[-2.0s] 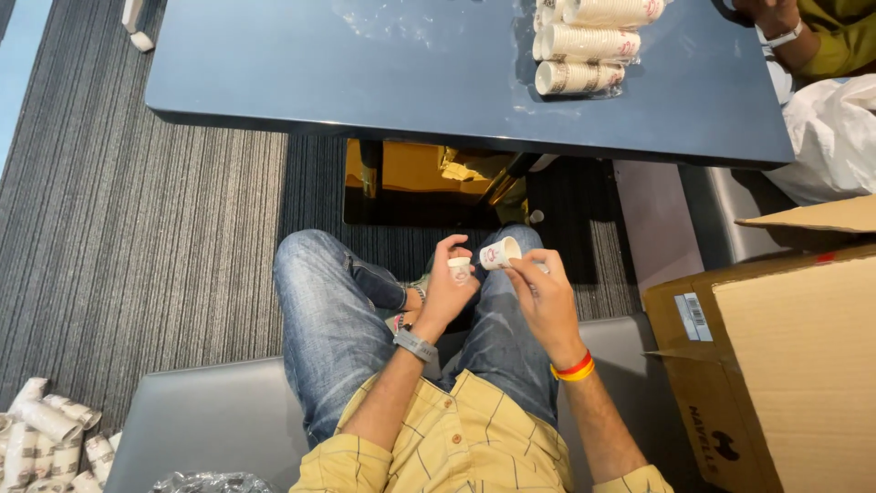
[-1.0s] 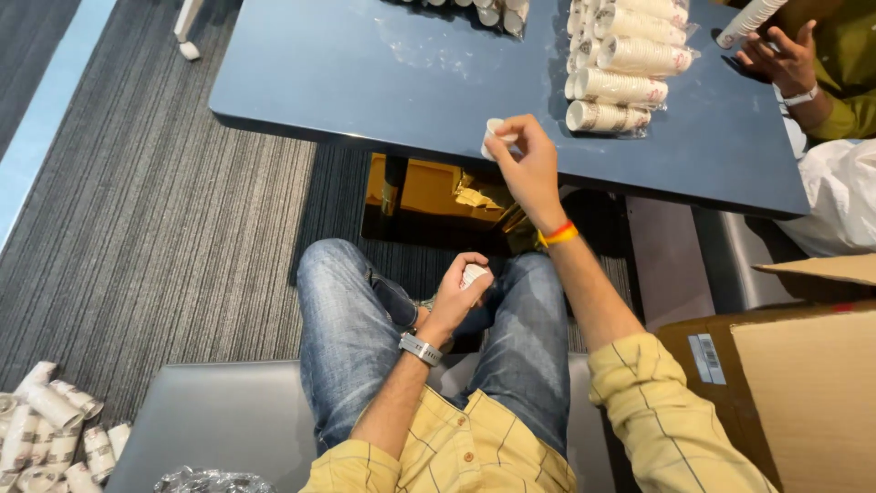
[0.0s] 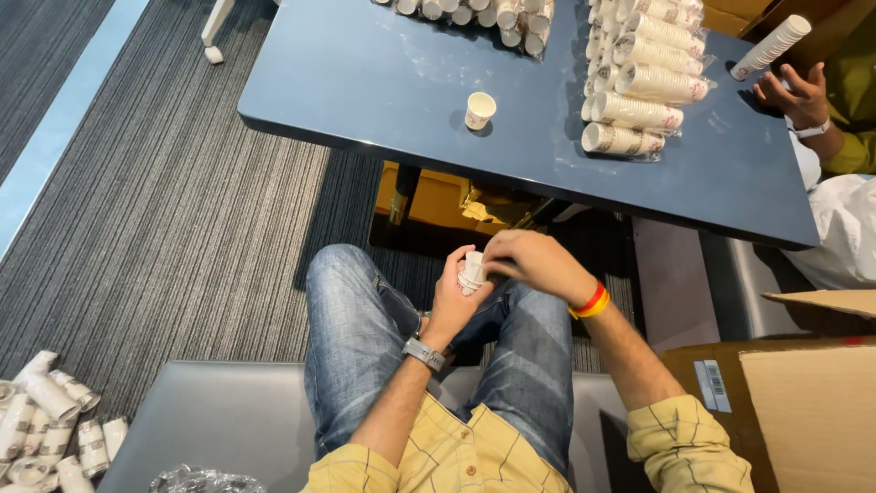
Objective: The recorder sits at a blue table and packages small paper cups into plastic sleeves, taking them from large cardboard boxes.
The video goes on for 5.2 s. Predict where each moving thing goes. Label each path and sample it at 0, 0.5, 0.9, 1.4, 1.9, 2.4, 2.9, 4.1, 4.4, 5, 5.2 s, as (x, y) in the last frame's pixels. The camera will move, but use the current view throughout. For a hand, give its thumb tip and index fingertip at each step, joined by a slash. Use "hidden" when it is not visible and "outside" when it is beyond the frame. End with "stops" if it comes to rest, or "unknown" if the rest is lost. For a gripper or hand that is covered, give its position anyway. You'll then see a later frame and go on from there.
small bunch of paper cups: (469, 279) (473, 283) (471, 279) (471, 282) (474, 283) (483, 208) hidden hidden hidden hidden hidden
white paper cup: (474, 263) (490, 95) hidden hidden hidden hidden hidden hidden hidden hidden hidden
white paper cup: hidden hidden hidden (515, 114) (496, 106) hidden hidden hidden hidden hidden hidden
left hand: (493, 286)/(472, 248) (496, 287)/(475, 249) (493, 284)/(467, 244) (493, 285)/(466, 245) (501, 289)/(467, 241) (501, 290)/(455, 234) (503, 297)/(471, 237) (464, 296)/(457, 251) (465, 296)/(461, 251) (466, 299)/(462, 257) (470, 299)/(467, 260)
right hand: (487, 266)/(488, 258) (505, 109)/(501, 100) (479, 278)/(476, 254) (528, 137)/(530, 127) (502, 152)/(499, 126) (504, 222)/(502, 209) (518, 123)/(516, 93) (856, 462)/(875, 472) (835, 475)/(845, 470) outside outside

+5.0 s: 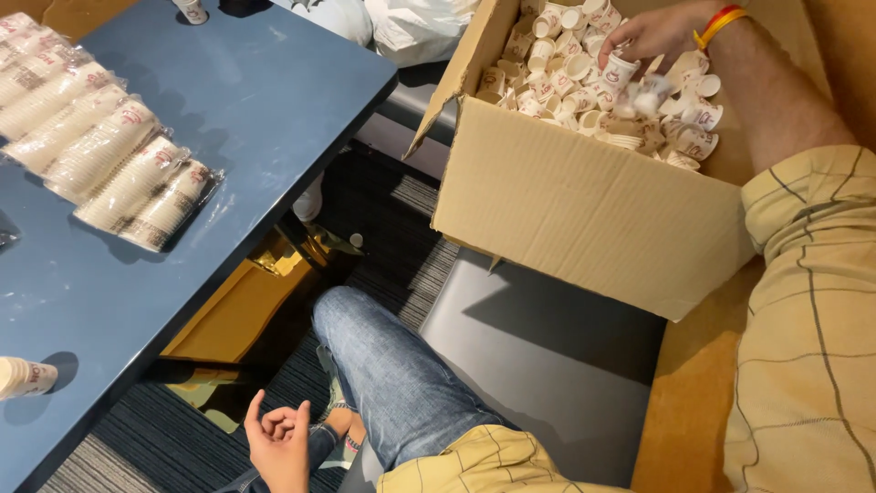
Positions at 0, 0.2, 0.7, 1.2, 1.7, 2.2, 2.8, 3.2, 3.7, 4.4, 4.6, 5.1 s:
small bunch of paper cups: (619, 70) (618, 60) (407, 294) (263, 391) (276, 401) (265, 415) (254, 410) (246, 420) (239, 424) (242, 426) (236, 427) (235, 424)
white paper cup: hidden hidden hidden (294, 403) (270, 413) (269, 420) hidden hidden hidden hidden hidden hidden
white paper cup: hidden hidden hidden hidden hidden hidden (223, 428) outside outside hidden hidden hidden
left hand: (306, 407)/(260, 393) (305, 405)/(264, 391) (318, 414)/(317, 377) (273, 404)/(276, 377) (271, 404)/(268, 377) (280, 405)/(265, 378) (250, 411)/(238, 390) (228, 429)/(223, 399) (226, 432)/(222, 404) (229, 434)/(220, 402) (226, 438)/(216, 407) (225, 439)/(219, 410)
right hand: (620, 64)/(600, 70) (620, 53)/(603, 63) (429, 310)/(405, 311) (282, 418)/(261, 407) (278, 395)/(250, 372) (253, 407)/(241, 396) (228, 425)/(215, 423) outside (89, 431)/(70, 420) outside (9, 405)/outside (216, 463)/(208, 453)

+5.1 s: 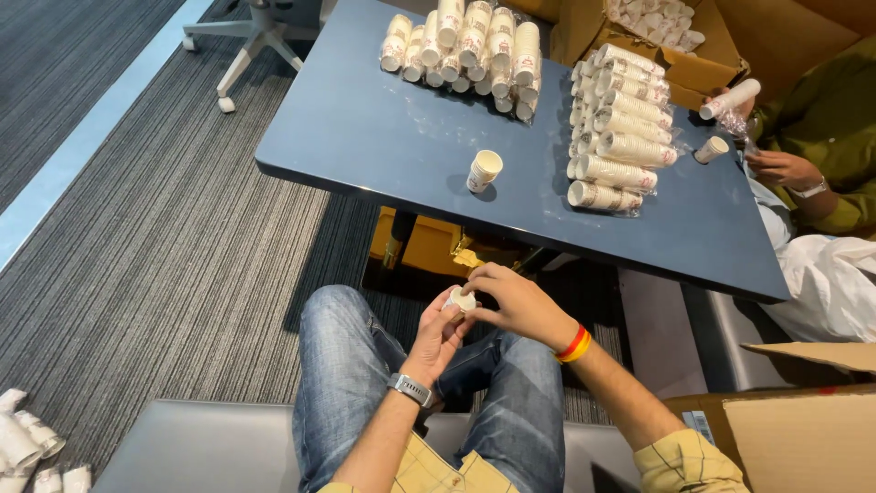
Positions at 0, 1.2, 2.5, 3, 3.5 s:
small bunch of paper cups: (460, 304) (471, 246) hidden hidden hidden
right hand: (470, 313)/(470, 302) (477, 259)/(475, 243) (803, 194)/(853, 130) unknown

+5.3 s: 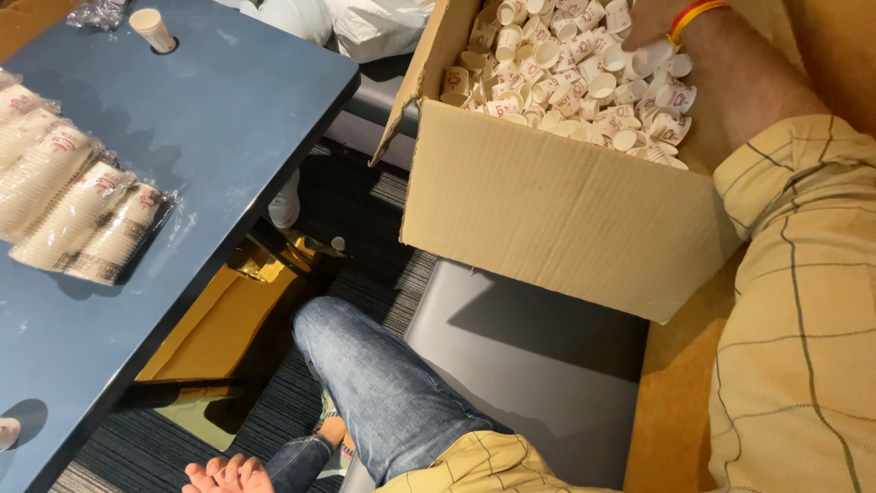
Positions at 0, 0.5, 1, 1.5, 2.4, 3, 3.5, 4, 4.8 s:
stack of paper cups: (7, 433) (7, 433) (7, 433) (7, 433) (7, 433) (7, 433) outside outside outside
small bunch of paper cups: hidden hidden hidden (433, 288) (211, 468) (209, 471) (219, 462) stops
left hand: (181, 488)/(189, 469) (177, 492)/(189, 478) outside/(186, 487) outside/(211, 457) (214, 473)/(198, 451) (209, 482)/(192, 454) (220, 472)/(206, 445) (216, 464)/(203, 442) (213, 465)/(202, 441)

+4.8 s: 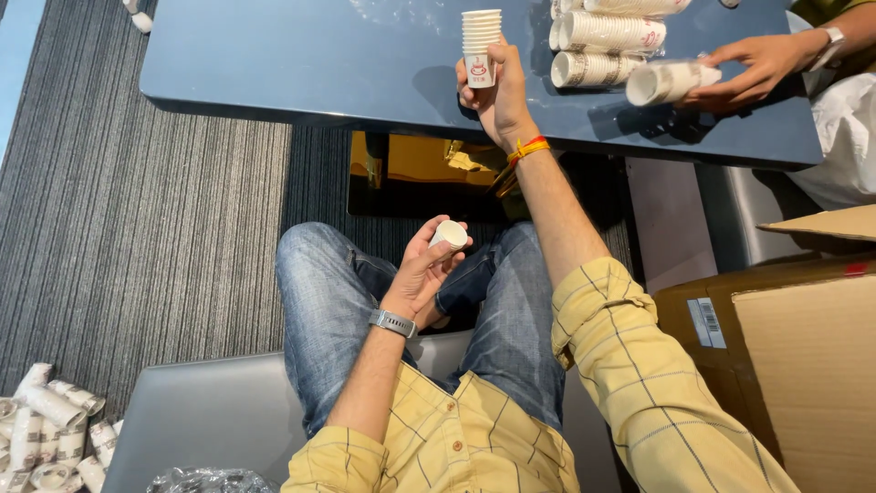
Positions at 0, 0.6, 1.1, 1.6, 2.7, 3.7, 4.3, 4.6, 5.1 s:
stack of paper cups: (480, 49) (483, 51) (486, 52) (486, 55) (427, 66) stops
small bunch of paper cups: (448, 237) (449, 237) (449, 238) (450, 238) (420, 227) (429, 228) stops
white paper cup: hidden hidden hidden hidden hidden (451, 29) (443, 51) hidden hidden
left hand: (449, 241)/(450, 219) (450, 241)/(450, 220) (450, 241)/(450, 220) (449, 242)/(450, 220) (411, 224)/(419, 206) (421, 224)/(429, 200) stops
right hand: (492, 42)/(471, 37) (497, 39)/(472, 55) (503, 37)/(465, 35) (506, 33)/(465, 38) (424, 105)/(466, 45) (469, 47)/(471, 34) (432, 234)/(431, 223) (468, 84)/(472, 68) (436, 135)/(434, 104)

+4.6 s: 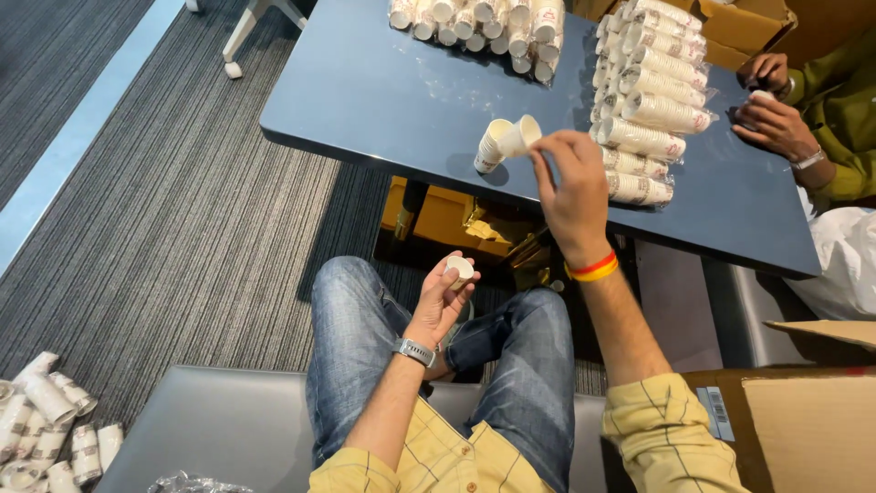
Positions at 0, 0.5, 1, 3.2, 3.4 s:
small bunch of paper cups: (458, 273) (462, 273) (514, 170) hidden hidden
left hand: (455, 269)/(459, 253) (453, 268)/(462, 253) (445, 265)/(463, 251) (441, 268)/(445, 257) (436, 267)/(439, 255)
right hand: (527, 161)/(533, 150) (494, 195)/(498, 171) (501, 181)/(514, 158) unknown

